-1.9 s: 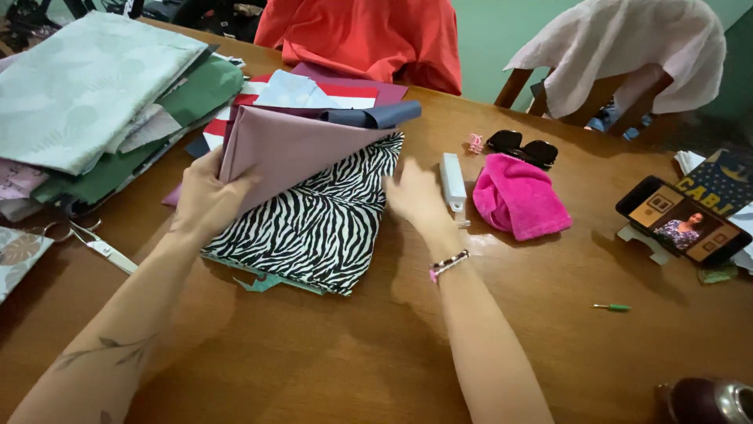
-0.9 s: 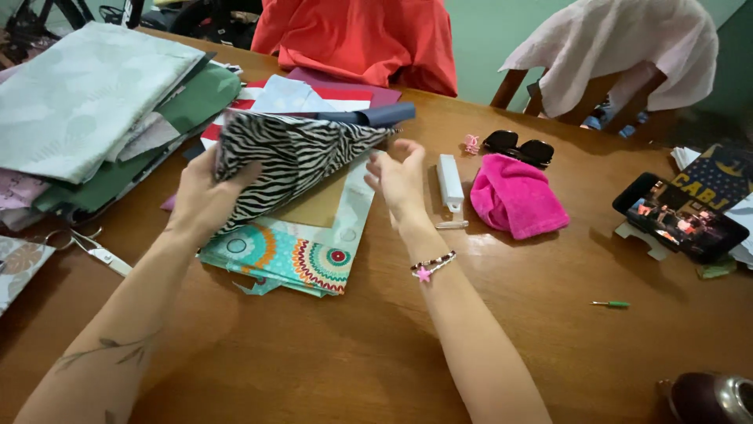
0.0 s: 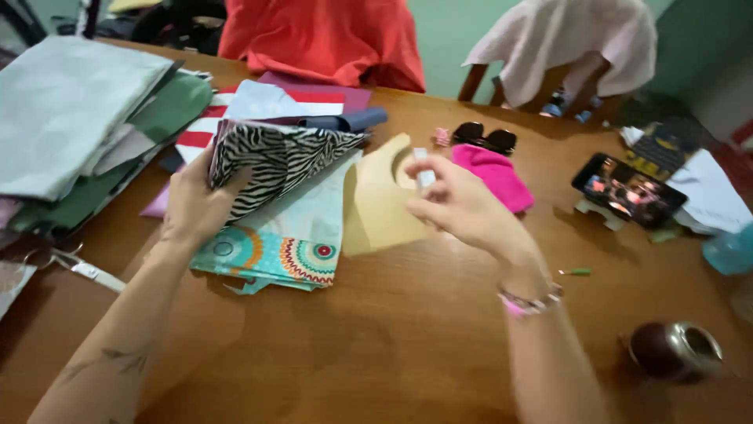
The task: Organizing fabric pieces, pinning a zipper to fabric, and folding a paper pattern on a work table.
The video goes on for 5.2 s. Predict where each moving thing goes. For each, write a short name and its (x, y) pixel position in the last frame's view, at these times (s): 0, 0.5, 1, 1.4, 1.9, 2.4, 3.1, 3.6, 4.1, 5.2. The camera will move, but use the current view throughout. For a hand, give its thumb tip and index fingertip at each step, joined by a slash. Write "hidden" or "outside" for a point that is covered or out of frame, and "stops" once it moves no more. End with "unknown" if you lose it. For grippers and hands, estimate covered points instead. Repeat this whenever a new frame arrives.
tan paper pattern with oval hole: (382, 203) (477, 374) outside outside (484, 386) outside (472, 414) (472, 423) (473, 396) (473, 396)
zebra print fabric: (277, 163) (350, 256) stops
bunch of pink, purple and navy fabrics: (282, 111) (275, 181) stops
left hand: (253, 170)/(235, 160) (404, 371)/(420, 298) (450, 407)/(450, 395) outside/(432, 409) (415, 392)/(375, 271) outside/(411, 365) (379, 345)/(365, 371) outside outside/(458, 413) (360, 407)/(378, 367)
right hand: (409, 212)/(406, 177) (520, 398)/(519, 379) outside/(503, 372) outside/(513, 364) (504, 402)/(505, 366) (494, 420)/(500, 378) outside/(515, 346) (505, 402)/(520, 357) outside/(452, 371) outside/(482, 364)

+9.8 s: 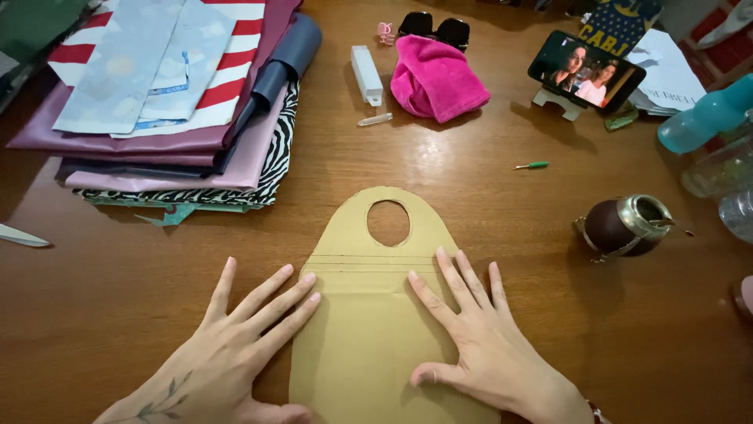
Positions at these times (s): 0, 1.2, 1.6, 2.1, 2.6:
tan paper pattern with oval hole: (386, 312) (386, 312) (386, 312) (352, 316) (353, 312)
left hand: outside/(321, 296) (294, 330)/(296, 281) (295, 329)/(298, 287) (291, 331)/(286, 281) (280, 332)/(290, 305)
right hand: (406, 381)/(409, 275) (435, 305)/(432, 265) (434, 307)/(428, 275) (435, 316)/(435, 276) (447, 309)/(445, 299)

